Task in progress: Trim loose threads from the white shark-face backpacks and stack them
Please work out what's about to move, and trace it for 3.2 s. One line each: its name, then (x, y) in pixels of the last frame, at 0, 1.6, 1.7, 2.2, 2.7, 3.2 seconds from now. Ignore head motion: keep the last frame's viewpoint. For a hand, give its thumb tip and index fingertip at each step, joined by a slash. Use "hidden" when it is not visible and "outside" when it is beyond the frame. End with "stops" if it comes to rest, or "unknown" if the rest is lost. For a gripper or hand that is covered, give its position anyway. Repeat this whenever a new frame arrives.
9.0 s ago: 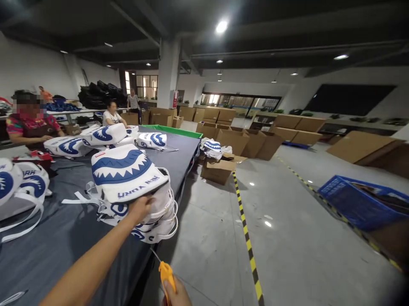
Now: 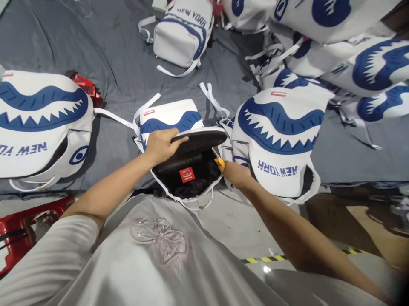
white shark-face backpack: (179, 149) (243, 115) (225, 128) (179, 145) (176, 143) (171, 146)
orange corded thread-trimming tool: (220, 163) (198, 145) (196, 148) (212, 165) (214, 178) (230, 187)
left hand: (188, 137)/(176, 144) (214, 152)/(191, 148) (208, 132)/(186, 134) (178, 123)/(168, 129) (181, 128)/(171, 132) (190, 148)/(180, 150)
right hand: (216, 166)/(222, 168) (192, 148)/(193, 144) (193, 151)/(193, 146) (209, 167)/(214, 170) (215, 180)/(220, 182) (224, 187)/(227, 196)

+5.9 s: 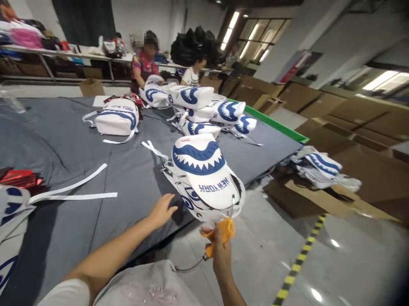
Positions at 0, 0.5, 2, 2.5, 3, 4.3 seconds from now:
white shark-face backpack: (203, 170) (205, 170) (144, 159) (126, 184) (108, 209) (111, 209)
orange corded thread-trimming tool: (224, 231) (245, 285) (174, 202) hidden hidden (151, 194)
left hand: (175, 207)/(176, 195) (207, 170)/(208, 169) (84, 183)/(99, 174) unknown
right hand: (223, 229)/(217, 228) (235, 273)/(232, 272) (164, 207)/(162, 197) unknown

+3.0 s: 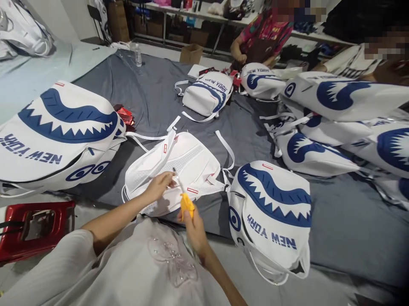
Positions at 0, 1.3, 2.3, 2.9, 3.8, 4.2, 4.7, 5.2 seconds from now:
white shark-face backpack: (174, 173) (170, 173) hidden (188, 170) (188, 169) (183, 153) (193, 158) (188, 163)
orange corded thread-trimming tool: hidden (214, 186) (209, 233) (180, 210) (193, 230) (200, 241) (188, 235) (188, 240)
left hand: (170, 175)/(170, 171) (174, 210)/(176, 188) unknown

